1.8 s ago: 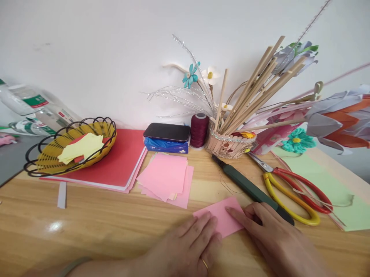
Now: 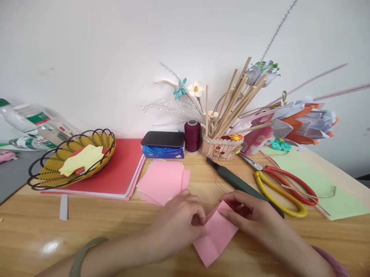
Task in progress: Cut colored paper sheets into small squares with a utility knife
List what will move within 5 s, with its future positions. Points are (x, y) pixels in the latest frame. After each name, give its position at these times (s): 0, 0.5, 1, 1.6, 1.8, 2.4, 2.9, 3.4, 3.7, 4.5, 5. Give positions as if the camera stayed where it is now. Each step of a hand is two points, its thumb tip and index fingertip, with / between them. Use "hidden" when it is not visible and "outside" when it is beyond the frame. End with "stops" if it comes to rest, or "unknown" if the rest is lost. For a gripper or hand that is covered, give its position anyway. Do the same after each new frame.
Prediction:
folded pink paper sheet: (215, 233) (214, 234) (210, 245) (216, 251) (216, 252) (216, 251) (215, 253) (215, 240) (222, 244) (223, 227) (210, 211)
left hand: (204, 230)/(202, 228) (203, 227)/(205, 211) (216, 226)/(213, 222) (221, 228)/(216, 224) (223, 226)/(219, 227) (223, 225)/(218, 227) (221, 224)/(214, 224) (211, 207)/(205, 210) (214, 211)/(206, 215) (194, 203)/(200, 206) (190, 195)/(203, 197)
right hand: (223, 207)/(221, 202) (225, 214)/(218, 196) (220, 216)/(219, 228) (217, 222)/(219, 232) (217, 222)/(219, 233) (217, 223)/(218, 233) (215, 223)/(218, 236) (223, 210)/(227, 221) (230, 211)/(234, 222) (226, 209)/(218, 196) (224, 238)/(215, 240)

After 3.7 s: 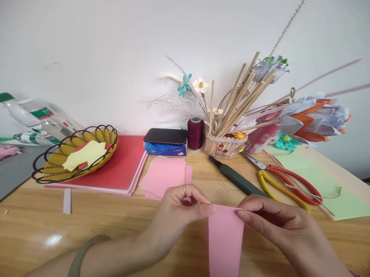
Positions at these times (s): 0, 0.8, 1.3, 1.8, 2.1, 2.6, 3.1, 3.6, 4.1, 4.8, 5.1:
folded pink paper sheet: (225, 240) (225, 225) (213, 209) (213, 209) (213, 210) (213, 209) (215, 209) (219, 211) stops
left hand: (218, 208)/(209, 212) (196, 200)/(202, 203) (192, 193)/(205, 194) (191, 192)/(204, 194) (191, 192)/(204, 194) (193, 191)/(205, 194) (220, 225)/(204, 193) (221, 225)/(209, 191) (221, 223)/(208, 190) (227, 236)/(215, 190) (226, 236)/(218, 196)
right hand: (235, 208)/(238, 219) (229, 207)/(220, 193) (226, 235)/(217, 237) (228, 237)/(219, 241) (229, 236)/(216, 236) (234, 242)/(217, 244) (232, 244)/(215, 243) (233, 217)/(219, 195) (226, 206)/(219, 188) (268, 263)/(236, 239) (268, 269)/(240, 244)

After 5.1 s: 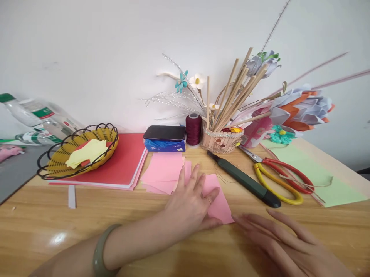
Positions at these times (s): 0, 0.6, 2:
folded pink paper sheet: (219, 202) (217, 203) (207, 179)
dark green utility knife: (245, 179) (245, 179) (318, 210)
left hand: (224, 225)/(216, 188) (216, 187)/(218, 176) (208, 171)/(206, 162)
right hand: (262, 252)/(237, 230) (261, 244)/(234, 226) (309, 210)/(289, 196)

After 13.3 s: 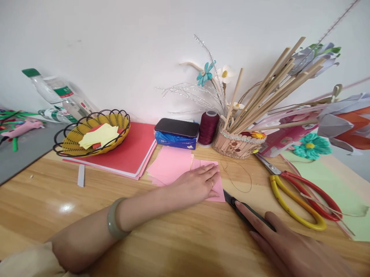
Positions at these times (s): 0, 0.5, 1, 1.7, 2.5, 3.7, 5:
folded pink paper sheet: (216, 186) (216, 186) (216, 186) (215, 182) (215, 183) (209, 198) (127, 130)
dark green utility knife: (250, 215) (247, 208) (246, 202) (242, 196) (239, 185) (240, 169) (236, 169)
left hand: (218, 195)/(219, 174) (218, 195)/(218, 174) (217, 195)/(218, 173) (218, 196)/(212, 166) (218, 195)/(212, 166) (210, 197)/(214, 172) (129, 140)/(133, 141)
right hand: (277, 239)/(240, 203) (273, 229)/(238, 199) (265, 217)/(236, 190) (255, 209)/(232, 184) (245, 193)/(230, 174) (256, 182)/(237, 163) (255, 183)/(233, 165)

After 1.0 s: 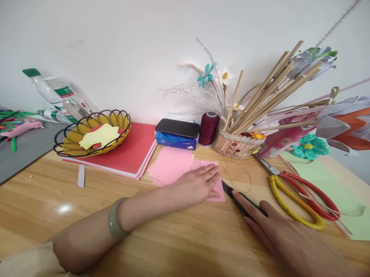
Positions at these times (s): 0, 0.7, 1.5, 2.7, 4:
folded pink paper sheet: (216, 186) (215, 183) (216, 183) (209, 199) (128, 130)
dark green utility knife: (246, 202) (242, 196) (239, 185) (240, 169) (236, 169)
left hand: (217, 195)/(218, 174) (219, 196)/(213, 166) (218, 195)/(212, 166) (210, 197)/(214, 172) (130, 140)/(134, 141)
right hand: (265, 217)/(236, 190) (255, 209)/(233, 184) (245, 194)/(230, 174) (256, 182)/(237, 163) (255, 183)/(233, 165)

